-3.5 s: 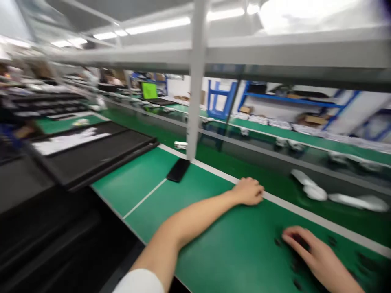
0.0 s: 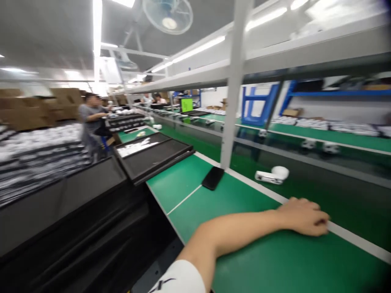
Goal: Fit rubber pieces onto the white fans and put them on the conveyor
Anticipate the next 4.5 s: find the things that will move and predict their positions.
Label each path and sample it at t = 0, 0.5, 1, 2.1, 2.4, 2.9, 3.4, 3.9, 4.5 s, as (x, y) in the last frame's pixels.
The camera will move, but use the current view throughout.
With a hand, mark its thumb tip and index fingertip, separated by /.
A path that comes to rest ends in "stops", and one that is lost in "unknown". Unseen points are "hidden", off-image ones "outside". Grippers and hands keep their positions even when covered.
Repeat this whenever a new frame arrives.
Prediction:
white handheld fan: (273, 175) (292, 178) (336, 208) outside outside (335, 273) (340, 280) (356, 285) outside
left hand: (338, 231)/(335, 229) (294, 184)/(288, 176) (365, 205)/(350, 188) outside/(370, 266) outside/(369, 263) outside/(363, 250) outside/(363, 251) outside outside

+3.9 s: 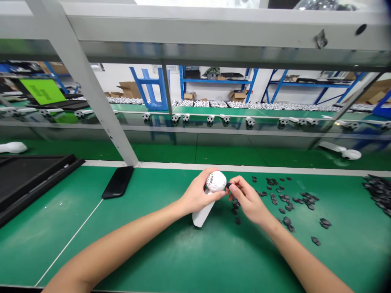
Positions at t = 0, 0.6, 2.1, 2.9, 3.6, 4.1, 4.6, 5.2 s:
white handheld fan: (208, 198) (218, 185) (210, 186) (211, 182) (210, 184) (207, 181) (209, 181) (211, 171)
black rubber piece: hidden hidden (232, 185) (221, 194) (219, 195) hidden hidden hidden
left hand: (225, 194)/(219, 172) (233, 201)/(223, 172) (219, 198)/(216, 177) (221, 201)/(218, 177) (226, 205)/(219, 181) (216, 188)/(214, 176) (219, 193)/(216, 179) (216, 199)/(221, 183)
right hand: (231, 185)/(230, 189) (224, 190)/(232, 198) (233, 184)/(235, 187) (220, 194)/(227, 200) (219, 196)/(225, 201) (235, 184)/(232, 183) (232, 187)/(233, 187) (222, 196)/(223, 200)

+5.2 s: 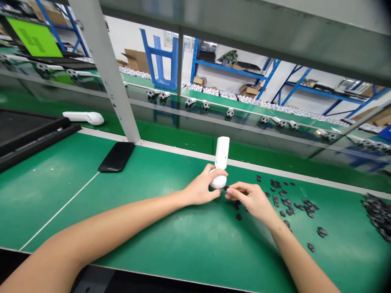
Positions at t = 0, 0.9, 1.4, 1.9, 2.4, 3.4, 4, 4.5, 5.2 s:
white handheld fan: (220, 163) (221, 164) (220, 162) (221, 163) (221, 163) (224, 168) (223, 168) (220, 170) (227, 167)
black rubber piece: (226, 188) (229, 189) (215, 210) (226, 190) (230, 189) (222, 191) (222, 189) hidden hidden
left hand: (220, 192)/(228, 176) (225, 191)/(225, 179) (223, 188)/(224, 178) (223, 189)/(227, 176) (225, 187)/(227, 177) (231, 202)/(229, 184) (230, 194)/(228, 183) (224, 182)/(223, 180) (225, 192)/(225, 175)
right hand: (228, 190)/(226, 194) (231, 186)/(229, 195) (218, 208)/(222, 218) (228, 189)/(227, 196) (233, 187)/(231, 193) (219, 191)/(231, 201) (225, 187)/(227, 197) (237, 194)/(237, 194) (228, 187)/(226, 190)

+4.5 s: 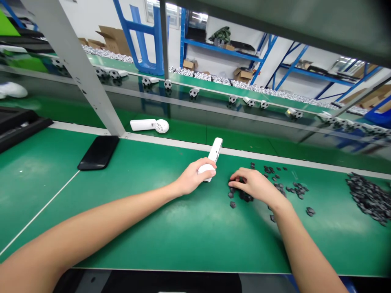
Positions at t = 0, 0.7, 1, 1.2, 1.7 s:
white handheld fan: (211, 160) (219, 156) (226, 165) (225, 164) (213, 155)
left hand: (216, 172)/(216, 170) (217, 182)/(217, 164) (215, 186)/(220, 168) (216, 187)/(220, 170) (216, 175)/(212, 167)
right hand: (230, 182)/(230, 182) (220, 177)/(219, 180) (217, 180)/(219, 184) (216, 178)/(222, 184) (221, 179)/(216, 183)

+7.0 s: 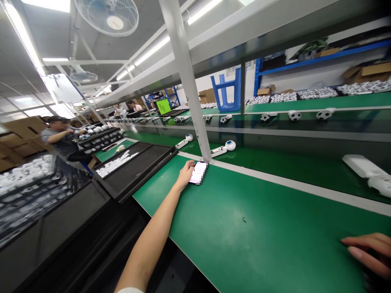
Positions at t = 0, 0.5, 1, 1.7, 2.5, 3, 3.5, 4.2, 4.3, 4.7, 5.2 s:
white handheld fan: (224, 148) (224, 148) (224, 148) (245, 147) (251, 149) (246, 146) (263, 171) (305, 258) (304, 258) (316, 269) (301, 256)
left hand: (196, 166)/(195, 163) (206, 170)/(199, 160) (205, 166)/(197, 158) (260, 168)/(260, 154) (266, 161)/(259, 154) (271, 159)/(259, 147) (309, 174)/(297, 176) (322, 194)/(328, 203) (330, 200)/(329, 206) (361, 238)/(330, 208) (348, 223)/(329, 205)

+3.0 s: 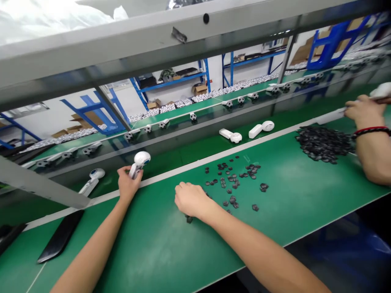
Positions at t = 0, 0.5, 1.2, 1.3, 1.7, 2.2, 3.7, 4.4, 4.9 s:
white handheld fan: (139, 164) (159, 178) (196, 218) (195, 218) (199, 220) (193, 219) (188, 214) (183, 193) (189, 198)
black rubber piece: hidden hidden hidden hidden hidden hidden (178, 195) (167, 191) (166, 198)
left hand: (141, 172)/(129, 166) (150, 174)/(156, 176) (159, 183)/(169, 184) (162, 184)/(170, 186) (173, 197)/(171, 186) (167, 193)/(169, 185) (162, 190)/(162, 183) (160, 195)/(157, 178) (169, 208)/(161, 182)
right hand: (178, 197)/(179, 196) (174, 187)/(180, 193) (168, 194)/(172, 198) (168, 194)/(172, 198) (172, 196)/(177, 198) (180, 200)/(180, 201) (179, 196)/(178, 195) (166, 192)/(167, 194) (162, 200)/(170, 205)

